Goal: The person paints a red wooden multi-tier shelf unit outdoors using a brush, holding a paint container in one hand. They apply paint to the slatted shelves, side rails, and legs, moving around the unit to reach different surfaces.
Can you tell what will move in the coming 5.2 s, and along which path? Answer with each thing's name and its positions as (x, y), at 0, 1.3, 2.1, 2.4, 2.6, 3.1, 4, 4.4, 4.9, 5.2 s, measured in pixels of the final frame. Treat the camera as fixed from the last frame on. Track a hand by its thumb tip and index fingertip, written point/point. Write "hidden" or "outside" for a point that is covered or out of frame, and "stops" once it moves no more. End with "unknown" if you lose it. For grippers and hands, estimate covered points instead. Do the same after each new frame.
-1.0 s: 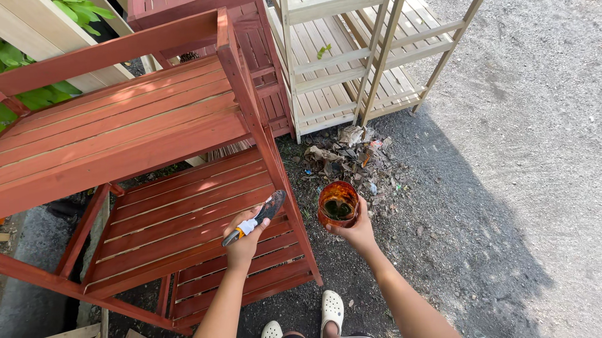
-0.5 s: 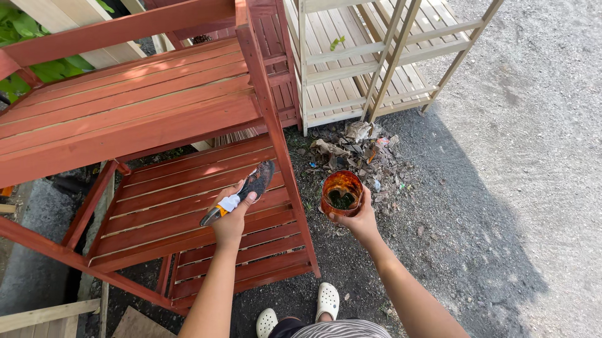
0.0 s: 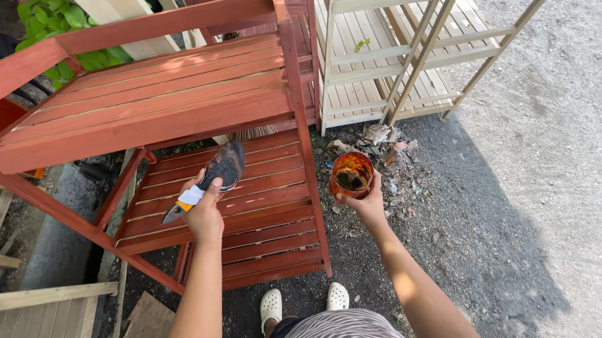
black paintbrush with orange and white handle: (211, 181) (258, 192) (241, 184) (255, 171) (275, 168) (318, 108) (306, 120) (316, 170) (324, 212) (331, 233)
red-stained paint container: (351, 177) (383, 185) (340, 174) (346, 155) (354, 141) (372, 128) (380, 148) (380, 165) (370, 193) (372, 210)
left hand: (216, 181)/(201, 172) (250, 195)/(251, 186) (233, 187)/(233, 178) (255, 176)/(244, 168) (280, 169)/(265, 164) (321, 107)/(314, 96) (312, 120)/(300, 112) (322, 171)/(311, 166) (327, 215)/(325, 214) (333, 235)/(332, 231)
right hand: (339, 195)/(363, 166) (371, 203)/(395, 174) (331, 197)/(350, 163) (339, 174)/(354, 141) (355, 162)/(356, 128) (383, 148)/(367, 117) (391, 165)/(372, 137) (391, 181)/(372, 154) (381, 210)/(365, 184) (381, 225)/(368, 202)

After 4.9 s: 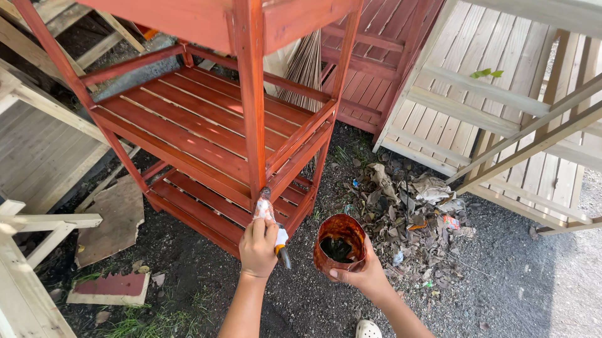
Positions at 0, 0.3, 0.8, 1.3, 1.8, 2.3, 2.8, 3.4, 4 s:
black paintbrush with orange and white handle: (272, 223) (275, 249) (275, 278) (275, 295) (276, 321) (281, 297) (277, 299) (273, 285) (270, 225)
red-stained paint container: (340, 244) (335, 264) (328, 277) (321, 289) (317, 294) (320, 290) (324, 290) (329, 284) (338, 248)
left hand: (273, 228)/(271, 226) (277, 253)/(277, 249) (275, 279)/(274, 274) (277, 300)/(274, 294) (277, 330)/(277, 317) (281, 306)/(285, 295) (282, 304)/(282, 298) (276, 293)/(276, 283) (269, 237)/(272, 225)
right hand: (331, 273)/(346, 230) (326, 288)/(342, 251) (320, 299)/(335, 267) (313, 308)/(325, 280) (310, 315)/(321, 285) (311, 312)/(325, 280) (318, 310)/(329, 281) (321, 306)/(334, 274) (329, 275)/(344, 236)

